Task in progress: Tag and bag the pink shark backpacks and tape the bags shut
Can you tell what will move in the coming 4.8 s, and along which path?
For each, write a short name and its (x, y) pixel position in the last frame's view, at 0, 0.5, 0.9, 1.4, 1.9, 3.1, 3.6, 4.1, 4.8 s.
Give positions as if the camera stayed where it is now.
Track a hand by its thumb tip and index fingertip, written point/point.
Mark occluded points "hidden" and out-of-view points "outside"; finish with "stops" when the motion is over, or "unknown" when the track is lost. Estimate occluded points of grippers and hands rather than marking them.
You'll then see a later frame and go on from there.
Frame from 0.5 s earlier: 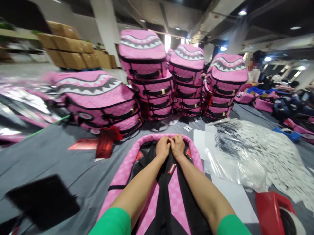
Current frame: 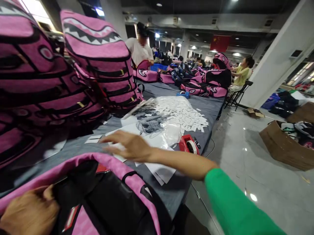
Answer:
pink shark backpack: (85, 228) (79, 214) outside (104, 225) (104, 224) outside outside outside outside
black thread snips: hidden (196, 143) (172, 108) (49, 181) (47, 181) (170, 116) (201, 136) hidden hidden
right hand: (100, 150)/(97, 144) (195, 142)/(198, 142) (170, 114)/(169, 120) (54, 180)/(65, 171) (55, 185)/(62, 176) (167, 116)/(170, 121) (191, 129)/(193, 129) outside outside

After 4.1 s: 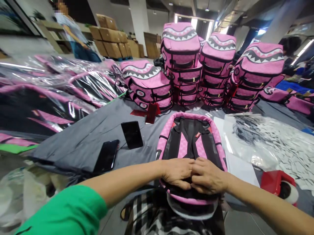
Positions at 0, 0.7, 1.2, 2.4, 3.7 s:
pink shark backpack: (190, 150) (190, 145) (181, 145) (184, 156) (190, 166)
left hand: (195, 188)/(193, 183) (191, 170)/(191, 168) (201, 166)/(204, 150) (194, 171)/(196, 151) unknown
right hand: (191, 189)/(194, 188) (195, 147)/(192, 145) (193, 134)/(193, 127) (185, 131)/(185, 126) (214, 174)/(216, 162)

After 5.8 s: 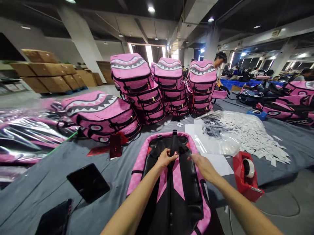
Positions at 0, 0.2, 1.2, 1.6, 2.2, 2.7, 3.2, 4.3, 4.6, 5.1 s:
black thread snips: (190, 158) (181, 154) (178, 153) (178, 152) (177, 151) (178, 148) (178, 146) (175, 147) stops
right hand: (194, 152)/(190, 160) (181, 152)/(181, 161) (178, 154)/(183, 156) (178, 153)/(182, 155) (178, 152)/(182, 153) (178, 147)/(182, 147) (179, 148)/(183, 144) (177, 149)/(181, 143) stops

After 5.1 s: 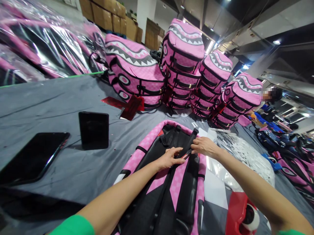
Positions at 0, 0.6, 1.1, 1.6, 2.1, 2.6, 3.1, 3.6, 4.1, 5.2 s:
left hand: (185, 162)/(186, 150) (185, 162)/(185, 150) (185, 162)/(184, 150) (185, 163)/(184, 150) (185, 162)/(184, 150) (187, 166)/(185, 151) (186, 148)/(184, 156) (186, 149)/(181, 155) (187, 149)/(181, 156) (186, 150)/(179, 157)
right hand: (189, 154)/(194, 149) (190, 154)/(193, 149) (187, 155)/(192, 151) (186, 157)/(191, 151) (185, 157)/(190, 152) (184, 159)/(188, 153) (194, 152)/(196, 146) (191, 151)/(192, 145) (190, 152)/(191, 146) (184, 157)/(187, 151)

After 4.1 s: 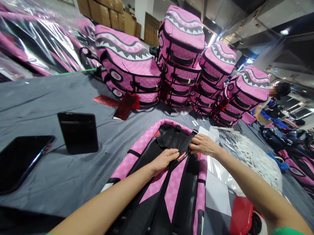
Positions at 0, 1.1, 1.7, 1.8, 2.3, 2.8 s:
pink shark backpack: (163, 184) (160, 185) (160, 186) (160, 188) stops
black thread snips: (189, 151) (184, 155) (176, 179) (178, 186) (186, 173) (184, 165)
right hand: (189, 154)/(190, 148) (183, 160)/(186, 154) (176, 177)/(182, 176) (175, 186)/(184, 185) (185, 164)/(185, 181) (183, 159)/(186, 175)

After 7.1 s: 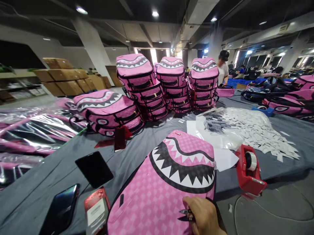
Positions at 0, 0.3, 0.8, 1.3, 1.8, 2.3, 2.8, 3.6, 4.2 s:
pink shark backpack: (166, 189) (165, 186) (160, 192) (170, 191) (164, 183) (157, 175) stops
black thread snips: (186, 215) (184, 215) (205, 128) (229, 152) (230, 163) (230, 177) (228, 179) (226, 178) (223, 176)
right hand: (192, 211)/(184, 202) (182, 213)/(184, 211) (203, 134)/(203, 140) (226, 151)/(224, 156) unknown

